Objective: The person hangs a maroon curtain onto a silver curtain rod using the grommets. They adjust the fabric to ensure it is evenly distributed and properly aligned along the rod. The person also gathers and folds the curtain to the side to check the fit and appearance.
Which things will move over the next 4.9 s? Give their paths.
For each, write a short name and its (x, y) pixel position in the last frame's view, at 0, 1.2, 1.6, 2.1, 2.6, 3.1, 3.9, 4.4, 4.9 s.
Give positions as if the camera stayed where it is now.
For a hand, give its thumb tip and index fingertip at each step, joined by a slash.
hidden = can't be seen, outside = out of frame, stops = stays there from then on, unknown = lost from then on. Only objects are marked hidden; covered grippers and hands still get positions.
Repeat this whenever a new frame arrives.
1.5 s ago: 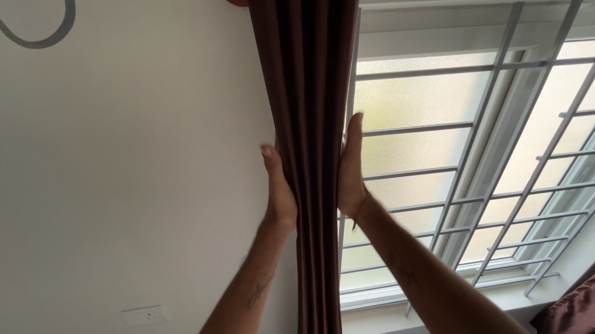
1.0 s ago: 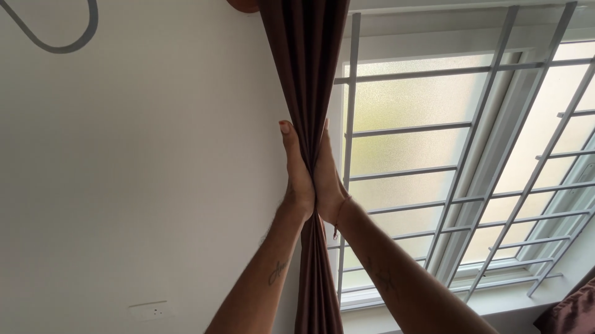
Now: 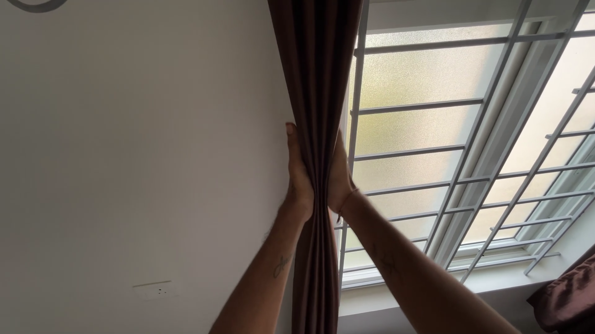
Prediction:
maroon curtain panel: (319, 153) (316, 168) (314, 170) (315, 166) (316, 140) (331, 104) (383, 190) hidden hidden
left hand: (286, 131)/(315, 125) (277, 227)/(283, 232) (275, 234)/(290, 238) (250, 198)/(274, 199) (264, 147)/(278, 139) (312, 123)/(274, 95) outside outside outside
right hand: (338, 126)/(315, 123) (350, 228)/(340, 225) (357, 236)/(346, 238) (364, 200)/(343, 200) (366, 153)/(336, 149) (395, 106)/(371, 89) outside outside outside

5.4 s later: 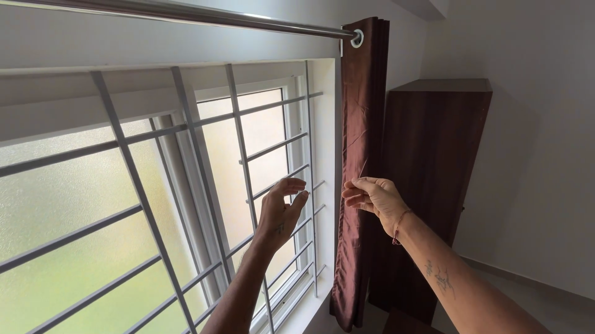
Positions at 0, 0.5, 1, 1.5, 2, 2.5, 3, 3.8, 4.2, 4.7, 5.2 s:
maroon curtain panel: (359, 172) (359, 172) (359, 172) (359, 172) (346, 114) (331, 101) (333, 95) (315, 87) (308, 87) (315, 86) (313, 91)
left hand: (305, 195)/(302, 185) (302, 189)/(300, 181) (329, 152)/(325, 144) (373, 98)/(349, 88) (379, 81)/(349, 74) (376, 84)/(349, 68) (377, 64)/(348, 50) (378, 59)/(347, 50) (374, 91)/(373, 66) (387, 66)/(360, 46) (383, 69)/(355, 53)
right hand: (355, 181)/(348, 188) (349, 169)/(345, 178) (372, 129)/(369, 135) (389, 80)/(397, 78) (374, 65)/(370, 65) (375, 65)/(354, 69) (388, 47)/(363, 46) (390, 46)/(365, 42) (390, 51)/(374, 40) (382, 55)/(361, 47) (369, 65)/(350, 63)

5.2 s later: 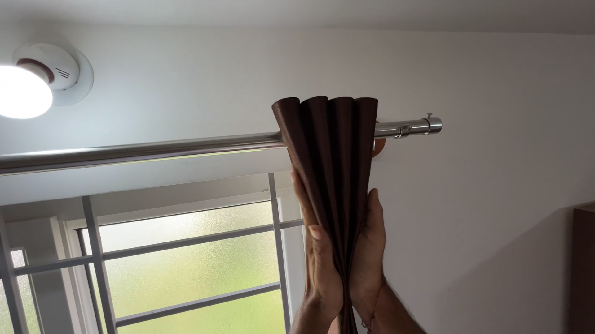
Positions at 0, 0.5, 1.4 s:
left hand: (308, 227)/(291, 176) (268, 159)/(310, 172) (301, 192)/(315, 189)
right hand: (375, 196)/(330, 189) (352, 138)/(332, 148) (327, 189)/(318, 197)

